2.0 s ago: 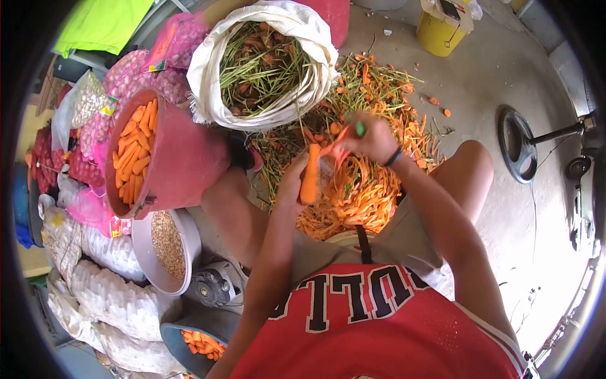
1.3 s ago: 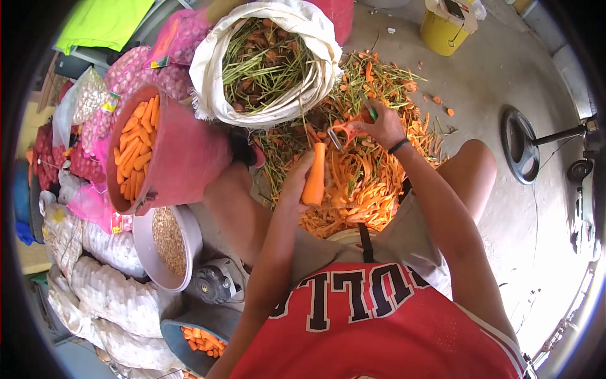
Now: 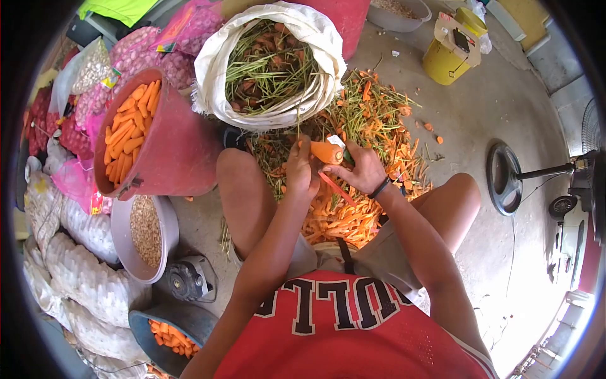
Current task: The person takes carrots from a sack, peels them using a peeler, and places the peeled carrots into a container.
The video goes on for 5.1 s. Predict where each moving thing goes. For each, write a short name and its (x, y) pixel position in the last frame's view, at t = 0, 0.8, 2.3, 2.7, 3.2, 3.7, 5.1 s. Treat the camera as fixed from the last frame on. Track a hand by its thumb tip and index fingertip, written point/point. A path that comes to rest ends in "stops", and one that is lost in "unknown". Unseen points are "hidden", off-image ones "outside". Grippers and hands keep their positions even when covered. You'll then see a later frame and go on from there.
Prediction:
orange-red Y-peeler: (336, 188) (316, 198) (312, 204) (322, 150) (327, 144) (333, 148) (342, 170)
green-handled knife: (343, 151) (348, 155) (334, 179) (353, 145) (345, 133) (330, 136) (343, 150)
thick tapered carrot: (324, 152) (306, 155) (303, 167) (255, 152) hidden hidden hidden
left hand: (304, 137)/(312, 138) (298, 148)/(314, 146) (302, 170)/(307, 159) (253, 146)/(259, 147) (236, 69)/(240, 66) (236, 109)/(238, 104) (313, 150)/(313, 142)
right hand: (326, 170)/(340, 138) (340, 168)/(351, 158) (328, 188)/(331, 186) (340, 147)/(336, 147) (341, 143)/(337, 133) (344, 143)/(341, 136) (342, 166)/(346, 147)

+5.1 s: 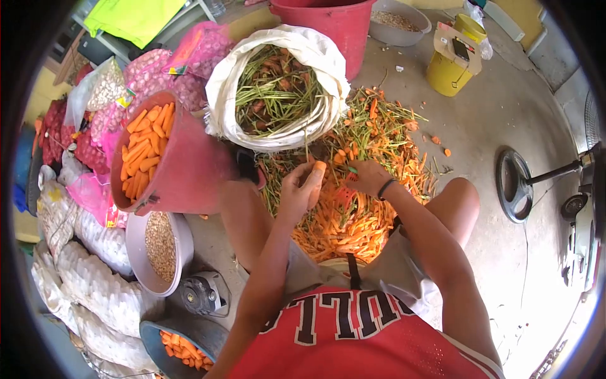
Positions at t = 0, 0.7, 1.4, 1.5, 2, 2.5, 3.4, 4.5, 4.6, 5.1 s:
orange-red Y-peeler: (348, 188) (339, 165) (341, 157) (332, 174) (319, 200) (332, 173) (339, 161) (340, 158) (330, 178) (324, 196)
green-handled knife: (348, 169) (363, 147) (365, 142) (355, 155) (335, 184) (353, 155) (363, 143) (365, 141) (350, 164) (337, 178)
slender carrot: (315, 183) (312, 197) (312, 202) (310, 197) (308, 198) (312, 206) (310, 202) (309, 203) (309, 198) (311, 204)
left hand: (318, 170)/(318, 163) (308, 179)/(316, 172) (309, 183)/(317, 177) (307, 178)/(316, 172) (305, 176)/(314, 172) (310, 183)/(319, 181) (305, 179)/(317, 179) stops
right hand: (348, 184)/(352, 165) (343, 167)/(351, 143) (345, 158)/(357, 138) (337, 176)/(344, 150) (324, 203)/(327, 176) (336, 175)/(343, 150) (340, 165)/(348, 142) (341, 162)/(351, 140) (330, 183)/(337, 158) (325, 197)/(329, 171)

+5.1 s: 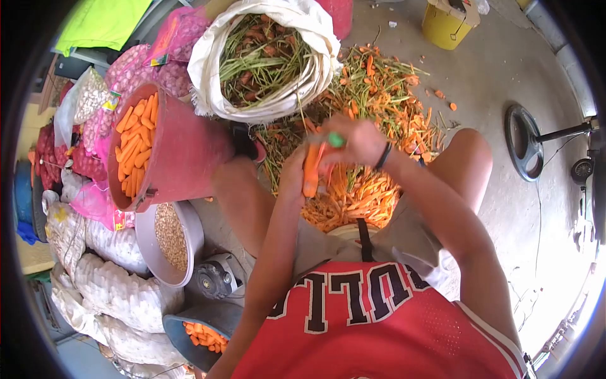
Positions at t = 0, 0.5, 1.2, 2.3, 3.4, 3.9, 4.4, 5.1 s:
orange-red Y-peeler: (323, 161) (349, 137) (332, 163) (341, 163) (336, 121) (354, 153) (345, 162) (332, 151)
green-handled knife: (335, 139) (355, 118) (333, 141) (330, 149) (359, 104) (357, 130) (346, 138) (346, 128)
slender carrot: (311, 171) (310, 161) (316, 149) hidden hidden hidden hidden hidden
medium carrot: hidden hidden hidden hidden (311, 78) (313, 118) (324, 144) (306, 158)
left hand: (304, 143)/(318, 142) (294, 154)/(295, 137) (322, 149)/(319, 142) (249, 109)/(253, 104) (289, 81)/(300, 75) (302, 110)/(309, 104) (328, 144)/(327, 143) (298, 139)/(306, 134)
right hand: (325, 161)/(326, 132) (354, 121)/(353, 114) (338, 146)/(336, 135) (340, 151)/(339, 147) (349, 104)/(350, 99) (358, 133)/(358, 127) (349, 147)/(350, 139) (335, 151)/(336, 119)

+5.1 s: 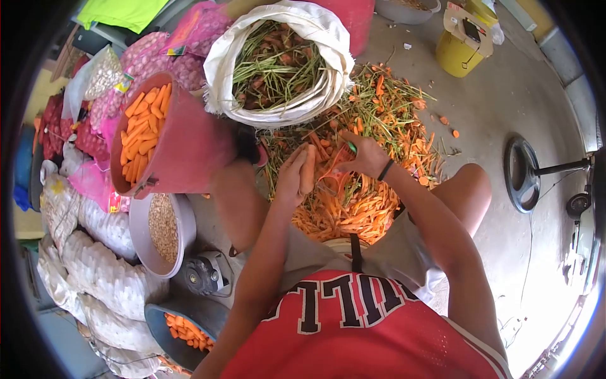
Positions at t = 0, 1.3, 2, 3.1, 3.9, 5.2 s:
orange-red Y-peeler: (334, 166) (327, 175) (325, 179) (332, 166) (351, 134) (356, 183)
green-handled knife: (350, 146) (345, 156) (343, 161) (351, 149) (371, 117) (354, 161)
medium carrot: (308, 170) (316, 174) (314, 175) (316, 181) (319, 184) (315, 165)
left hand: (303, 151)/(311, 146) (315, 153)/(325, 149) (312, 152)/(324, 151) (311, 157)/(322, 155) (319, 161)/(328, 161) (316, 159)/(318, 154)
right hand: (337, 167)/(341, 135) (331, 171)/(336, 140) (329, 180)/(334, 151) (334, 171)/(342, 144) (352, 136)/(364, 118) (361, 171)/(366, 165)

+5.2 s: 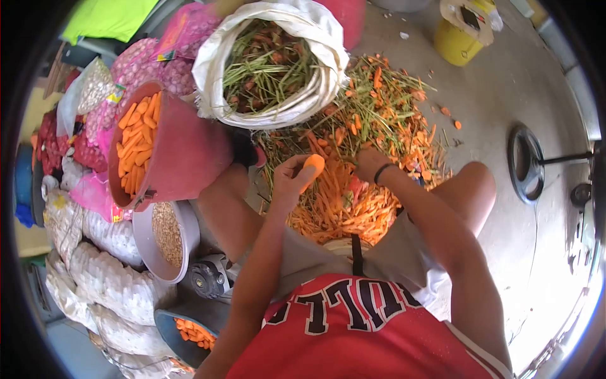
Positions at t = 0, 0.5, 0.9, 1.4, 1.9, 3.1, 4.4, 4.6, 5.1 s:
orange-red Y-peeler: (356, 184) (352, 188) (343, 185) (342, 177) (347, 166) (344, 174) (337, 153) (335, 151) (345, 138)
green-handled knife: (352, 161) (341, 164) (332, 167) (331, 161) (356, 146) (351, 155) (360, 136) (357, 136) (371, 122)
stout carrot: hidden hidden hidden (250, 93) (310, 148) (311, 170) (312, 181) stops
left hand: (312, 165)/(313, 159) (224, 95)/(226, 84) (243, 94)/(246, 93) (248, 82)/(249, 85) (324, 137)/(321, 131) (309, 163)/(316, 155) (308, 162)/(322, 157) stops
right hand: (360, 172)/(366, 165) (350, 175)/(358, 172) (346, 170)/(348, 170) (342, 163)/(346, 162) (356, 150)/(356, 142) (349, 161)/(350, 149) (339, 156)/(347, 130) (340, 158)/(344, 129) (347, 140)/(359, 117)

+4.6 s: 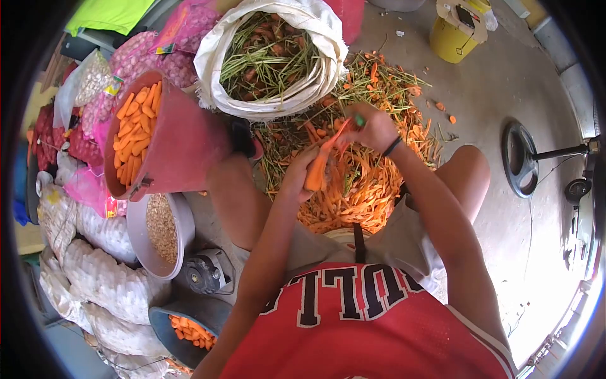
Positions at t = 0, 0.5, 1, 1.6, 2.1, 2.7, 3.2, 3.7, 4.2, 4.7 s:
orange-red Y-peeler: (337, 135) (347, 122) (325, 165) (341, 134) (324, 168) (332, 147) (325, 161) (346, 119) (325, 163) (355, 139)
green-handled knife: (359, 120) (372, 107) (343, 145) (363, 118) (343, 150) (355, 130) (345, 141) (373, 105) (345, 146) (363, 122)
left hand: (315, 147)/(327, 144) (311, 148)/(322, 143) (313, 145)/(326, 141) (314, 147)/(325, 143) (311, 142)/(325, 140) (306, 142)/(321, 140) (312, 143)/(323, 141) (310, 147)/(321, 147) (306, 141)/(321, 140) (303, 147)/(303, 128)
right hand: (342, 141)/(346, 114) (349, 125)/(360, 103) (331, 159)/(335, 130) (340, 138)/(351, 112) (331, 163)/(339, 135) (334, 150)/(342, 124) (330, 158)/(336, 129) (348, 123)/(359, 104) (332, 152)/(338, 127) (360, 128)/(360, 118)

